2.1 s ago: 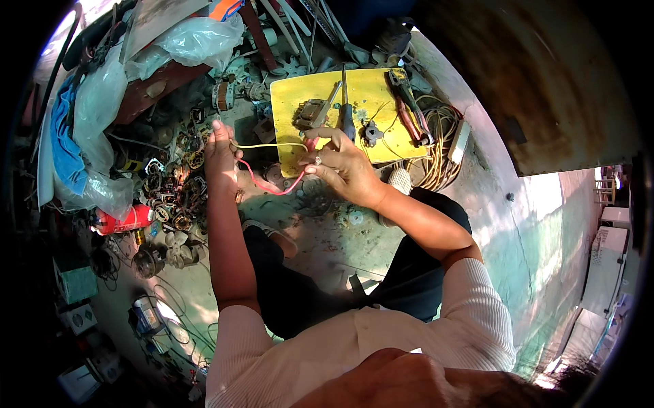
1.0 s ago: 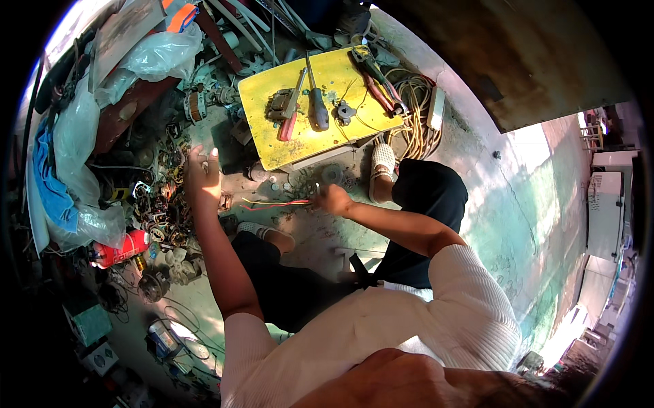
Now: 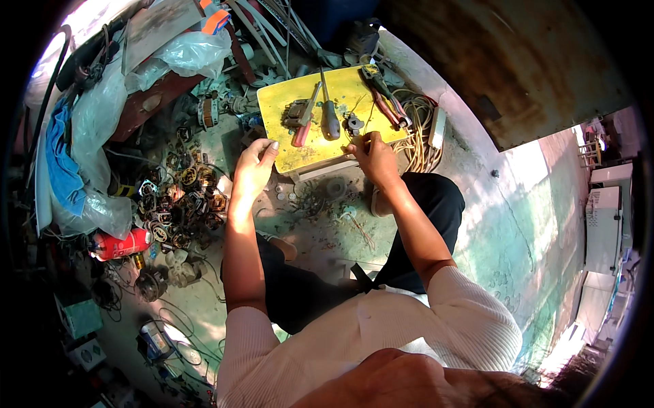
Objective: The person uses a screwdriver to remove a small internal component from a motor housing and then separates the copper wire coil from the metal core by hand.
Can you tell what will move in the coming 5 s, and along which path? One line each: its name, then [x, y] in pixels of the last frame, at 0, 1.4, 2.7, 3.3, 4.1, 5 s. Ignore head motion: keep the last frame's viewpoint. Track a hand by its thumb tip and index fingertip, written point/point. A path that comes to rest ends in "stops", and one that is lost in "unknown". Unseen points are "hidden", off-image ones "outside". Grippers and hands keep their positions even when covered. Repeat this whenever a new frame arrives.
metal core with copper coil: [294, 114] [294, 114] [300, 114] [294, 100] [254, 139] [252, 140]
small dark green screwdriver: hidden hidden hidden [324, 130] [325, 128] [281, 145]
left hand: [276, 144]/[275, 145] [273, 141]/[272, 143] [285, 136]/[283, 138] [270, 119]/[277, 116] [223, 136]/[260, 123] [224, 132]/[248, 121]
right hand: [356, 143]/[368, 142] [371, 115]/[378, 119] [300, 130]/[314, 96] [315, 85]/[295, 115] [320, 95]/[303, 108] [283, 150]/[269, 138]

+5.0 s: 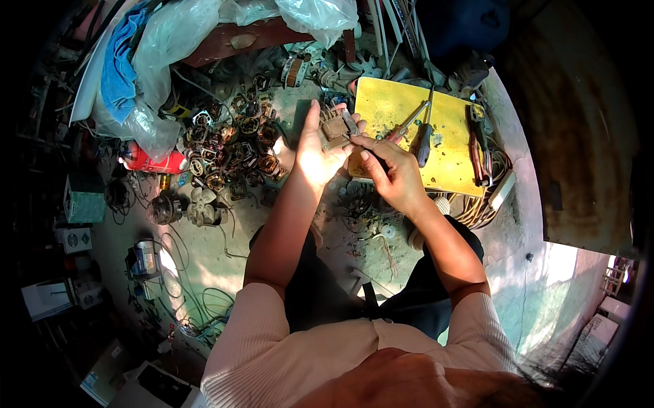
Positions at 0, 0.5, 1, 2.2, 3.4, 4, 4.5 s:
metal core with copper coil: [336, 128] [348, 134] [357, 135] [365, 137] [322, 123] [314, 117] [317, 117]
long screwdriver with dark blue handle: [426, 129] [426, 129] [426, 129] [426, 129] [391, 136] [352, 155] [353, 156]
small dark green screwdriver: [372, 155] [379, 141] [373, 157] [389, 143] [458, 136] stops
left hand: [310, 105]/[341, 107] [324, 105]/[357, 111] [340, 109]/[378, 121] [343, 115]/[366, 118] [299, 103]/[328, 98] [286, 99]/[312, 91] [287, 103]/[309, 93]
right hand: [367, 156]/[358, 138] [374, 145]/[376, 133] [370, 159]/[369, 147] [371, 150]/[383, 153] [401, 140]/[388, 119] [367, 178]/[350, 145] [365, 174]/[347, 145]

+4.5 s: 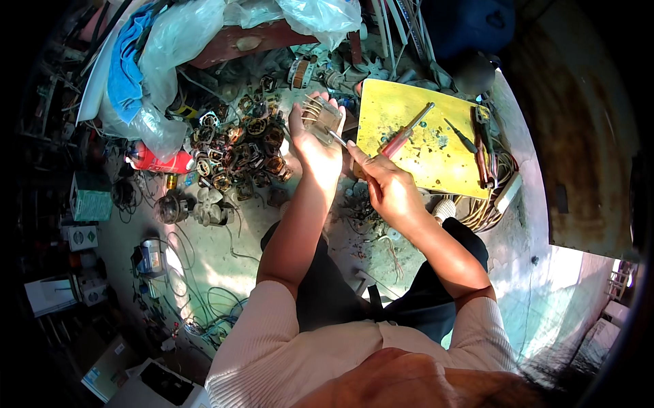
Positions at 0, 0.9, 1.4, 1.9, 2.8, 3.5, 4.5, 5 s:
metal core with copper coil: [322, 119] [322, 122] [326, 125] [340, 127] [340, 124] [337, 125] [335, 128] [332, 130]
long screwdriver with dark blue handle: [358, 158] [366, 151] [366, 151] [376, 143] [368, 156] [393, 138] [365, 157] [419, 119]
left hand: [292, 104]/[314, 95] [299, 109]/[320, 99] [303, 112]/[325, 101] [317, 110]/[343, 101] [316, 109]/[340, 98] [312, 112]/[335, 95] [312, 115]/[333, 101] [313, 118]/[337, 101]
right hand: [370, 176]/[352, 147] [382, 170]/[362, 144] [381, 171]/[363, 145] [385, 160]/[376, 127] [372, 169]/[359, 139] [395, 148]/[385, 116] [373, 169]/[356, 138] [415, 135]/[409, 103]

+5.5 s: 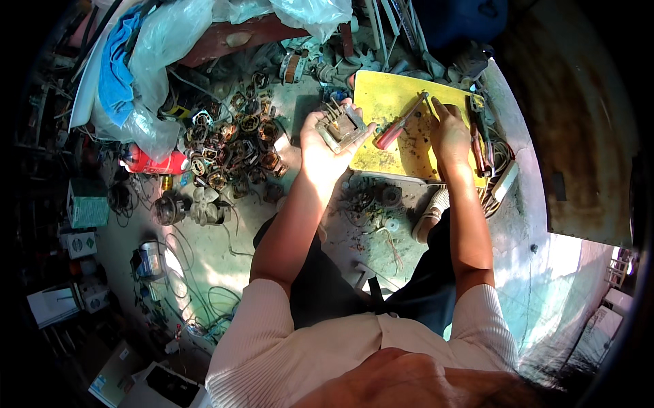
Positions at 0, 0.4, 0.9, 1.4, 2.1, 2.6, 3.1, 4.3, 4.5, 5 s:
metal core with copper coil: [340, 126] [353, 128] [365, 128] [365, 130] [357, 130] [360, 133] [364, 130] [366, 134] stops
long screwdriver with dark blue handle: [434, 115] [442, 145] stops
left hand: [323, 115]/[344, 101] [335, 113]/[358, 101] [348, 116]/[366, 105] [349, 117]/[366, 108] [339, 115]/[362, 105] [345, 116]/[370, 107] [349, 116]/[371, 108] [353, 114]/[381, 108] [354, 114]/[377, 106] [356, 117]/[382, 112]
right hand: [434, 117]/[431, 101] [368, 146]/[374, 131] [375, 147]/[381, 136] [377, 147]/[383, 135] [380, 140]/[383, 133] [375, 145]/[382, 129] [379, 146]/[385, 134] [382, 143]/[389, 123] [381, 145]/[389, 124] [388, 139]/[391, 124]

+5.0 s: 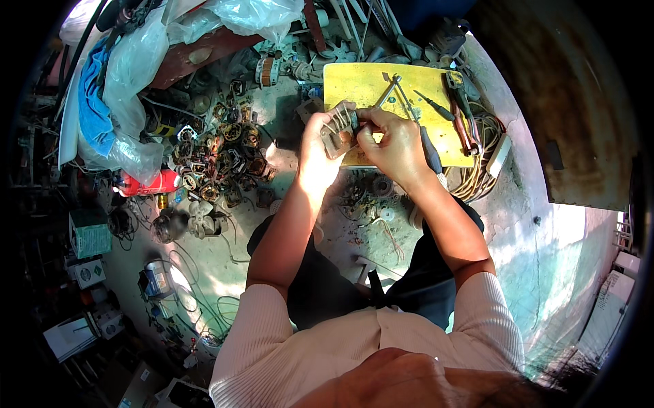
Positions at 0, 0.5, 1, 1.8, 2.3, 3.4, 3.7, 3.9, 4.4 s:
metal core with copper coil: [340, 132] [331, 129] [352, 119] [350, 124] [346, 124] [348, 119] stops
left hand: [325, 114]/[352, 104] [314, 107]/[350, 101] [318, 98]/[334, 117] [338, 117]/[341, 128] [330, 125]/[327, 118] [332, 107]/[332, 102] [331, 108]/[331, 106] [326, 107]/[326, 101] [281, 93]/[301, 98]
right hand: [360, 131]/[362, 115] [352, 126]/[345, 130] [371, 108]/[363, 118] [359, 118]/[360, 129] [357, 122]/[357, 128] [364, 116]/[359, 117] stops

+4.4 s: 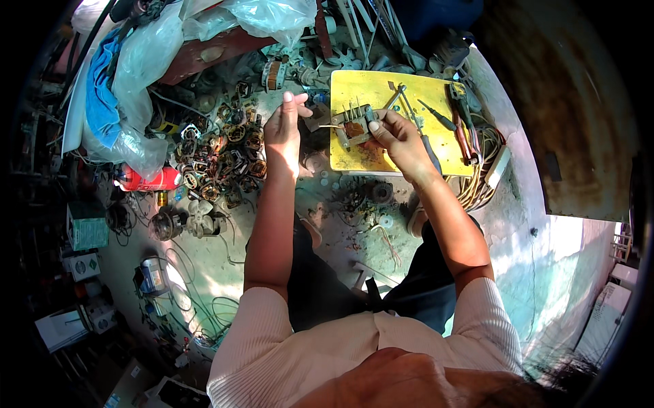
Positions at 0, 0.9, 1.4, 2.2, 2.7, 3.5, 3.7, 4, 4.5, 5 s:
metal core with copper coil: [356, 125] [350, 131] [359, 125] [323, 116] [329, 116] [332, 120] [342, 126] [333, 121] stops
long screwdriver with dark blue handle: [423, 136] [423, 136] [423, 136] [403, 109] [358, 142] [362, 133] [399, 112] [364, 142] [377, 126] [362, 147]
left hand: [290, 96]/[308, 102] [332, 105]/[349, 103] [357, 138]/[353, 112] [297, 101]/[323, 97] [305, 99]/[321, 92] [315, 100]/[330, 97] [318, 104]/[336, 104] [308, 100]/[327, 100] stops
right hand: [370, 123]/[364, 121] [367, 124]/[360, 126] [366, 125]/[370, 114] [398, 115]/[399, 88] [362, 150]/[343, 127] [370, 135]/[358, 112] [387, 118]/[379, 94] [361, 147]/[346, 127] [372, 130]/[361, 107] [363, 148]/[342, 130]

